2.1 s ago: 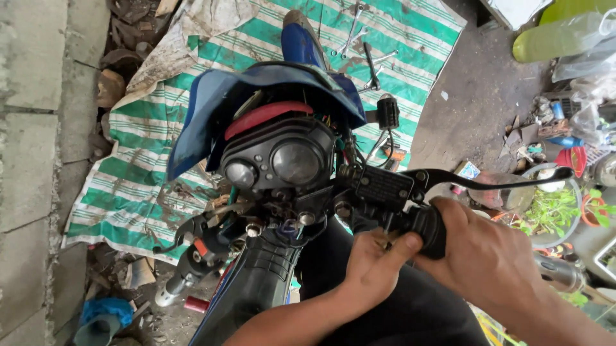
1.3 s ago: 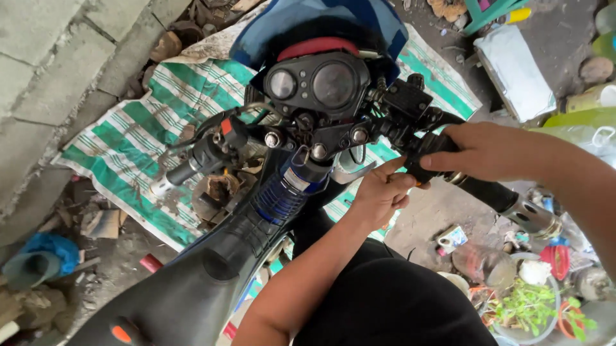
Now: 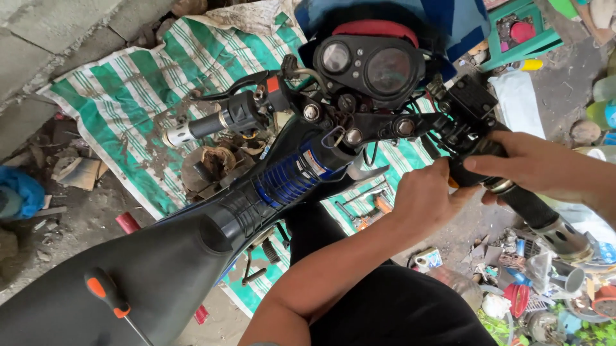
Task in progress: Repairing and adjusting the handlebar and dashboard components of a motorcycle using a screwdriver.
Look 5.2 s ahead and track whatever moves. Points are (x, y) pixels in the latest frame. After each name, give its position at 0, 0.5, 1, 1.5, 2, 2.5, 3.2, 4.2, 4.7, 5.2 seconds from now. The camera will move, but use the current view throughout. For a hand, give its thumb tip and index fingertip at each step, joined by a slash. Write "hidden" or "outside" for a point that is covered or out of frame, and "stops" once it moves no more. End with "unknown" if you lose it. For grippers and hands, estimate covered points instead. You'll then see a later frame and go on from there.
small dark screw: hidden hidden hidden hidden hidden (367, 209) (373, 183) (438, 179) stops
left hand: (477, 189)/(448, 178) (475, 193)/(448, 174) (413, 173)/(423, 183) (447, 164)/(433, 169) (449, 167)/(441, 170) (374, 202)/(389, 190) (381, 192)/(396, 179) (433, 175)/(431, 179) (434, 181)/(440, 182) (434, 181)/(442, 183)
right hand: (464, 163)/(466, 174) (456, 187)/(475, 173) (452, 182)/(471, 168) (454, 191)/(477, 178) stops

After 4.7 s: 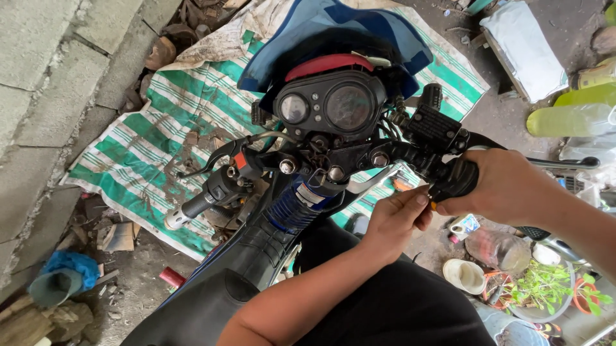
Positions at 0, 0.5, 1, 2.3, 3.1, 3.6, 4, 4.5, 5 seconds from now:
left hand: (424, 198)/(432, 193) (422, 201)/(431, 199) (423, 195)/(424, 208) (428, 193)/(435, 187) (432, 188)/(438, 179) (443, 217)/(435, 187) (457, 203)/(434, 175) (455, 199)/(434, 175) (456, 208)/(435, 180)
right hand: (439, 212)/(458, 190) (439, 214)/(458, 192) (440, 212)/(460, 193) (460, 185)/(469, 161) (461, 180)/(464, 171) (455, 183)/(454, 170) (451, 164)/(451, 173) (441, 174)/(465, 173) (446, 197)/(452, 181)

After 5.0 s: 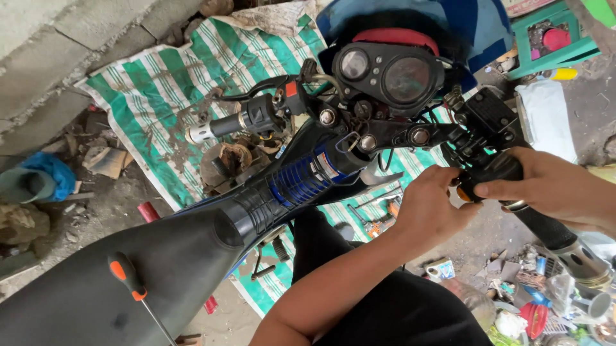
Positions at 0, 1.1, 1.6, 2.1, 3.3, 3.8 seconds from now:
orange and black screwdriver: (139, 293) (139, 293) (139, 293) (139, 293) (139, 293) (152, 298)
motorcycle handlebar with dashboard: (372, 127) (377, 126) (409, 149) (428, 155) (395, 116) (400, 144)
black switch housing with orange button: (487, 175) (460, 169) (468, 170) (466, 169) hidden (515, 187)
left hand: (477, 204)/(462, 177) (464, 160)/(444, 162) (462, 155)/(450, 170) (460, 156)/(452, 172) (466, 158)/(469, 162) (527, 175)/(479, 172)

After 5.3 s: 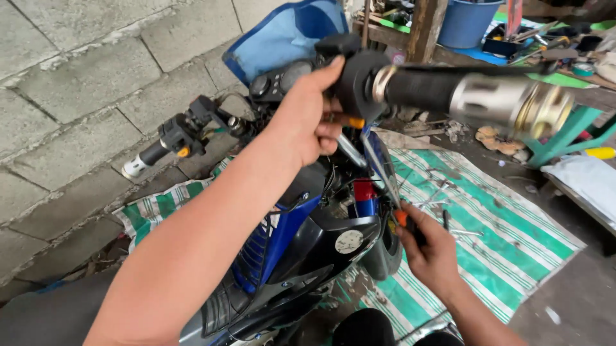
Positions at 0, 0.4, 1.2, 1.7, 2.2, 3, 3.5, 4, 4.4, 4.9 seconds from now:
orange and black screwdriver: (396, 206) (392, 195) (390, 188) (391, 181) (398, 177) (394, 172) (392, 180) (400, 173) (393, 179) (391, 176)
motorcycle handlebar with dashboard: (274, 125) (266, 152) (265, 152) (263, 144) (270, 138) (273, 130) (274, 131) (285, 129) (286, 128) (282, 132)
black switch housing with orange button: (361, 85) (365, 95) (364, 91) (362, 89) (366, 90) (377, 74) (386, 71) (391, 68) (391, 66) (382, 72)
left hand: (341, 63)/(358, 91) (335, 74)/(357, 102) (340, 65)/(358, 105) (336, 65)/(358, 102) (337, 70)/(342, 100) (353, 42)/(347, 48) (399, 114)/(375, 34) (405, 100)/(369, 39) (404, 98)/(372, 37) (392, 106)/(361, 42)
right hand: (399, 230)/(403, 205) (392, 214)/(398, 191) (390, 210)/(395, 186) (389, 206)/(396, 181) (395, 201)/(402, 175) (394, 198)/(398, 179) (385, 204)/(393, 194) (396, 201)/(396, 185) (386, 205)/(395, 199) (383, 204)/(395, 197)

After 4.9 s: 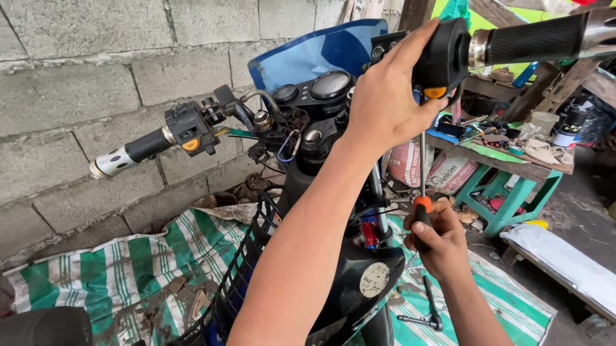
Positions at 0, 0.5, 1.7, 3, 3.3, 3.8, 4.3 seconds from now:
right hand: (416, 225)/(427, 218) (417, 221)/(424, 214) (436, 216)/(427, 206) (431, 210)/(425, 204) (431, 203)/(414, 203) (432, 206)/(416, 203) (430, 210)/(423, 205)

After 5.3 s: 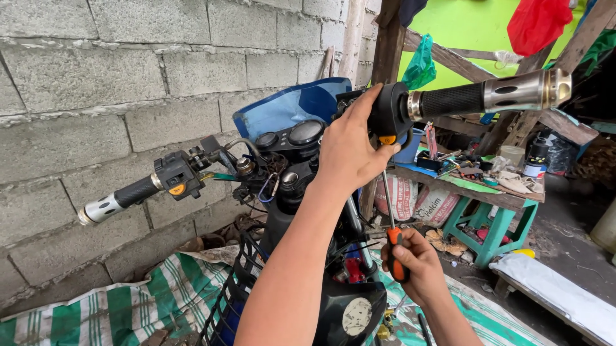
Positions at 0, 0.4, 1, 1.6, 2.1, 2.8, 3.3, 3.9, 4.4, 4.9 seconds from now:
orange and black screwdriver: (392, 225) (390, 225) (393, 226) (435, 291) outside outside outside outside outside (395, 311)
black switch housing with orange button: (390, 111) (390, 112) (390, 112) (397, 124) stops
small dark screw: hidden hidden hidden hidden hidden hidden (393, 294) (400, 299) (398, 297) (386, 215)
left hand: (396, 147)/(378, 84) (395, 148)/(379, 84) (396, 148)/(379, 85) (390, 152)/(351, 123) (390, 280)/(398, 262) (386, 289)/(387, 263) (390, 292)/(398, 281) (397, 296)/(403, 280) (399, 295)/(404, 271) (394, 228)/(392, 216)
right hand: (395, 249)/(398, 241) (392, 251)/(395, 240) (403, 245)/(389, 241) (447, 318)/(432, 301) outside outside outside outside outside (410, 343)/(401, 314)

